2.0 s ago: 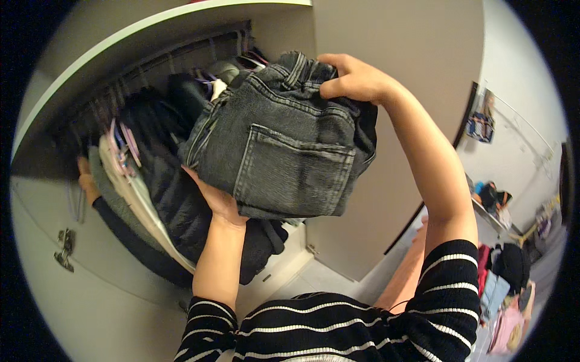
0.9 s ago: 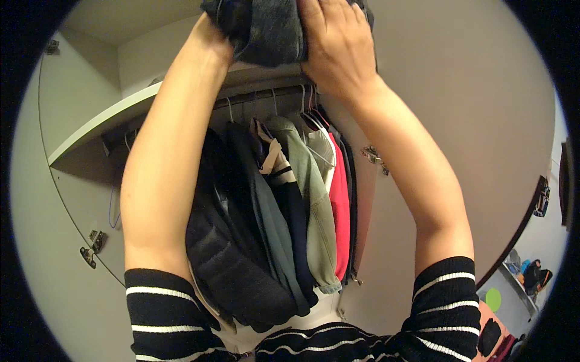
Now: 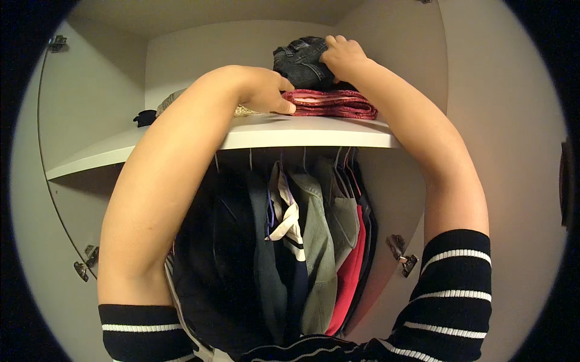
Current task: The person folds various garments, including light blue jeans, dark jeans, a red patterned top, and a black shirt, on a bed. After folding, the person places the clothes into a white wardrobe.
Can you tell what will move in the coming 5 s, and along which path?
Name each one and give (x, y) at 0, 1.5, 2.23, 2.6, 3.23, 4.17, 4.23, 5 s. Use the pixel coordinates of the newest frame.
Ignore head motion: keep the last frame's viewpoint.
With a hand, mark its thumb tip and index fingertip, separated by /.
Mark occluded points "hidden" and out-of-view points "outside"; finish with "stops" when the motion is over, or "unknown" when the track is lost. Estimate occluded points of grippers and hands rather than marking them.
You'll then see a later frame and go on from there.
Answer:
left hand: (292, 112)/(289, 89) outside unknown
right hand: (340, 67)/(324, 56) outside unknown

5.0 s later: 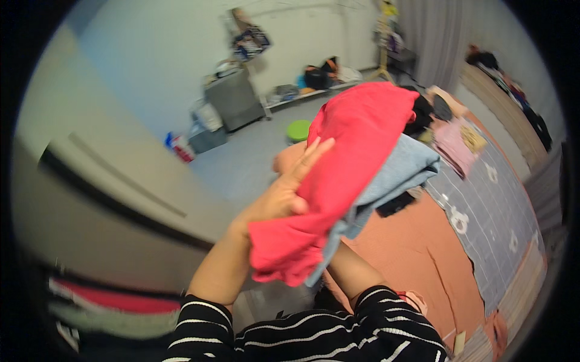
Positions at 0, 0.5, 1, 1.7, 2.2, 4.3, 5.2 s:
folded black floral and cream garments: (392, 184) (392, 184) (392, 184) (392, 184) (392, 184) (392, 184) (413, 171)

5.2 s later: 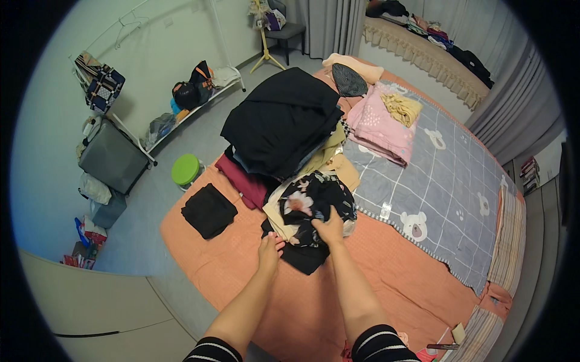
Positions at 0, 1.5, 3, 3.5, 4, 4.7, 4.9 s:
folded black floral and cream garments: (310, 208) (323, 206) hidden hidden hidden hidden hidden
left hand: (270, 233)/(277, 234) (316, 218)/(311, 210) unknown
right hand: (315, 219)/(324, 204) (342, 217)/(345, 208) unknown

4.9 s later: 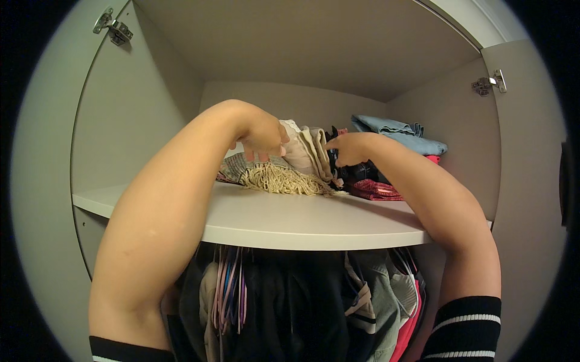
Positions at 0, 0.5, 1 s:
folded black floral and cream garments: (310, 152) (301, 154) (335, 167)
left hand: (279, 155)/(280, 143) (355, 227)/(295, 214) (349, 225)/(316, 208)
right hand: (342, 168)/(327, 148) (336, 165)/(333, 147) (407, 189)/(403, 153)

